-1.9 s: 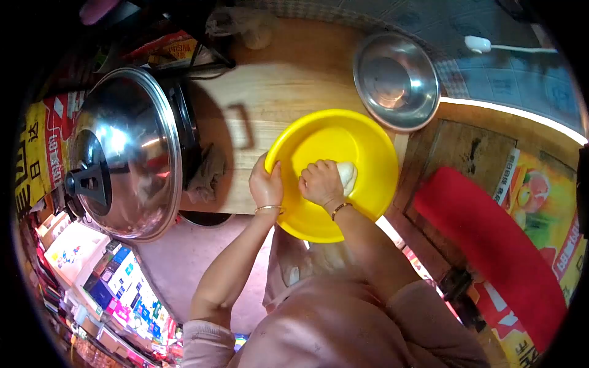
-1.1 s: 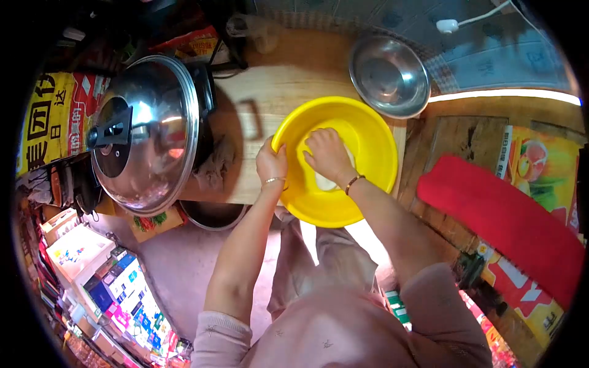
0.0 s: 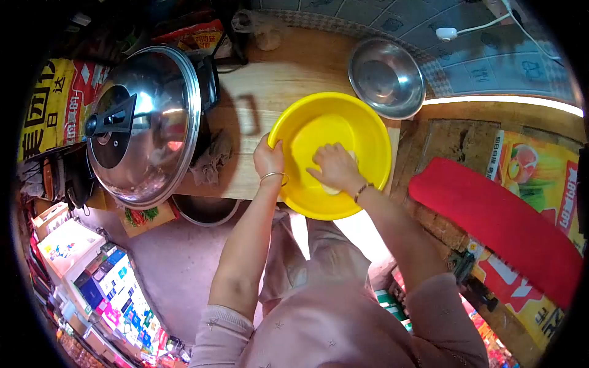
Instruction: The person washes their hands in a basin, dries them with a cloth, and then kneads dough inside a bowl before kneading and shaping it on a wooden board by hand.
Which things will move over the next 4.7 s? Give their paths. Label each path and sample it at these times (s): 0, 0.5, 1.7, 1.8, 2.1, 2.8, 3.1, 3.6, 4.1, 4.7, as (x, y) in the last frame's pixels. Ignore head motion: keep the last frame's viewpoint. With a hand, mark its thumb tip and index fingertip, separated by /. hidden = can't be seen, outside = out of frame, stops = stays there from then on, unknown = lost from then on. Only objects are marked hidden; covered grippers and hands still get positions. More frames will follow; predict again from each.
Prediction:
white dough lump: (337, 177) (339, 163) (346, 164) (344, 162) (340, 159) (331, 175) (327, 170) (329, 154) (343, 164) (334, 149)
right hand: (311, 166)/(319, 162) (305, 153)/(309, 153) (309, 167)/(315, 168) (306, 163)/(312, 164) (297, 158)/(302, 160) (322, 144)/(328, 141) (316, 142)/(320, 143) (297, 137)/(304, 139) (315, 169)/(322, 166) (296, 152)/(302, 152)

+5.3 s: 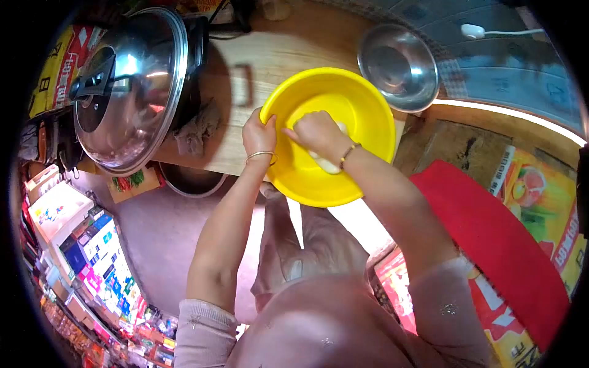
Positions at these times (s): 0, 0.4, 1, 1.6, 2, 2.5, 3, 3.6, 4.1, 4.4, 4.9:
white dough lump: (327, 152) (344, 144) (331, 135) (341, 141) (339, 129) (331, 143) (340, 128) (333, 123) (349, 132) (343, 125) (332, 122)
right hand: (291, 141)/(305, 141) (310, 155)/(315, 153) (286, 139)/(291, 137) (309, 126)/(312, 122) (298, 112)/(306, 115) (302, 118)/(316, 120) (305, 123)/(309, 124) (291, 107)/(298, 111) (315, 145)/(322, 144) (306, 118)/(310, 119) (291, 114)/(299, 117)

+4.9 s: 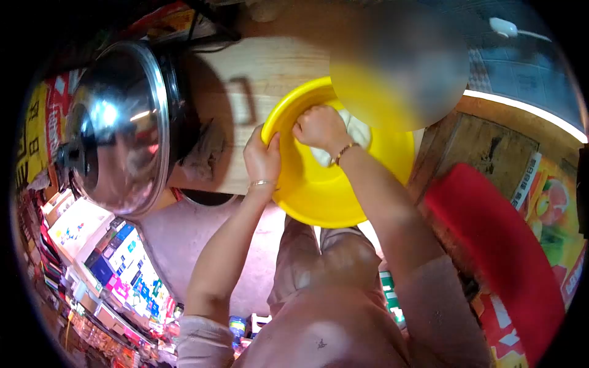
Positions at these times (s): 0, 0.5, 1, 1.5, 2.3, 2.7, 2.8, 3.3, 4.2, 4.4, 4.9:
white dough lump: (346, 136) (344, 151) (338, 142) (360, 165) (339, 147) (362, 173) (359, 173) (344, 159) (323, 163) (323, 158) (323, 152)
right hand: (299, 131)/(309, 133) (308, 140)/(314, 136) (299, 122)/(306, 125) (319, 177)/(329, 173) (290, 144)/(292, 140) (316, 182)/(328, 178) (317, 186)/(326, 183) (295, 164)/(300, 161) (302, 131)/(307, 133) (300, 119)/(305, 121) (293, 121)/(303, 122)

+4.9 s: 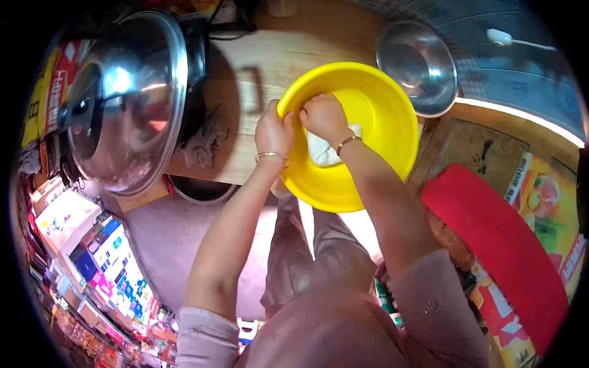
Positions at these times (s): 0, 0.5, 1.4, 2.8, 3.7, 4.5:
yellow plastic basin: (348, 136) (348, 138) (345, 141) (178, 282) (89, 268) (35, 172)
white dough lump: (329, 145) (341, 146) (334, 164) (349, 131) stops
stainless steel bowl: (417, 69) (417, 69) (417, 69) (162, 286) (85, 272) (32, 175)
left hand: (290, 114)/(282, 109) (289, 115)/(286, 108) (282, 123)/(272, 115) (168, 301)/(173, 292) (99, 287)/(100, 283) (39, 186)/(40, 185)
right hand: (303, 112)/(311, 115) (311, 139)/(317, 137) (333, 168)/(334, 140) (166, 297)/(150, 283) (84, 257)/(84, 251) (105, 230)/(111, 226)

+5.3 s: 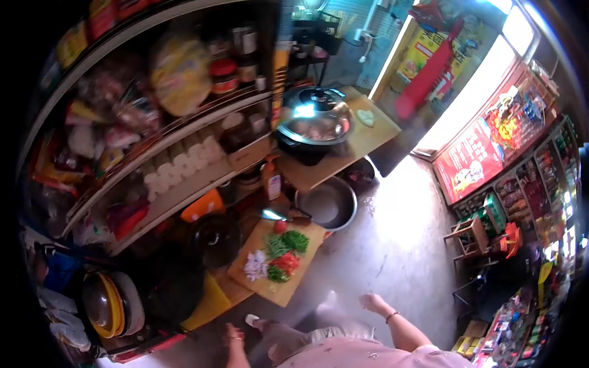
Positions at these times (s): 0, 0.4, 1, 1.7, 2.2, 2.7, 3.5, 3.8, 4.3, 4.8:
left hand: (228, 321)/(234, 327) (355, 227)/(347, 214) (346, 146)/(344, 134) (310, 179)/(305, 182) (362, 110)/(357, 110) (369, 108)/(364, 109) (359, 103)/(355, 102) (359, 102)/(356, 103) (367, 108)/(363, 107) (358, 103)/(355, 102)
right hand: (358, 301)/(359, 302) (413, 285)/(411, 287) (434, 247)/(433, 250) (397, 138)/(395, 135) (365, 115)/(364, 115) (366, 118)/(364, 114) (353, 115)/(351, 113) (360, 102)/(357, 103) (363, 120)/(362, 120) (354, 114)/(353, 114)

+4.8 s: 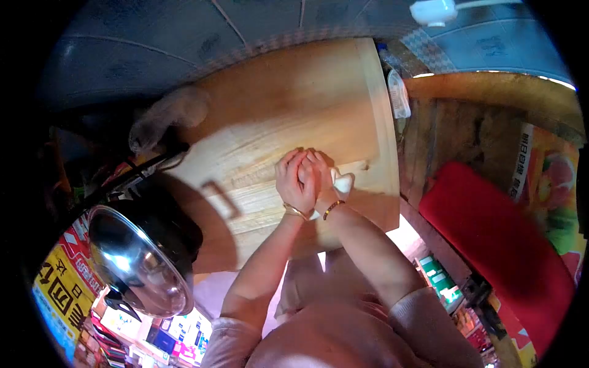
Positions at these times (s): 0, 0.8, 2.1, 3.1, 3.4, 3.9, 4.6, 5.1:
white dough lump: (331, 189) (340, 212) (308, 188) (318, 198) (324, 208) (327, 191) (321, 193) (332, 209)
left hand: (308, 166)/(304, 153) (334, 230)/(329, 217) (275, 207)/(264, 196) (297, 150)/(286, 140) (300, 172)/(283, 158) (310, 187)/(303, 178) (299, 153)/(293, 145) (310, 219)/(307, 207)
right hand: (294, 170)/(296, 165) (319, 215)/(317, 205) (281, 221)/(278, 214) (291, 155)/(290, 146) (299, 176)/(299, 167) (299, 189)/(300, 181) (290, 161)/(290, 154) (311, 215)/(310, 204)

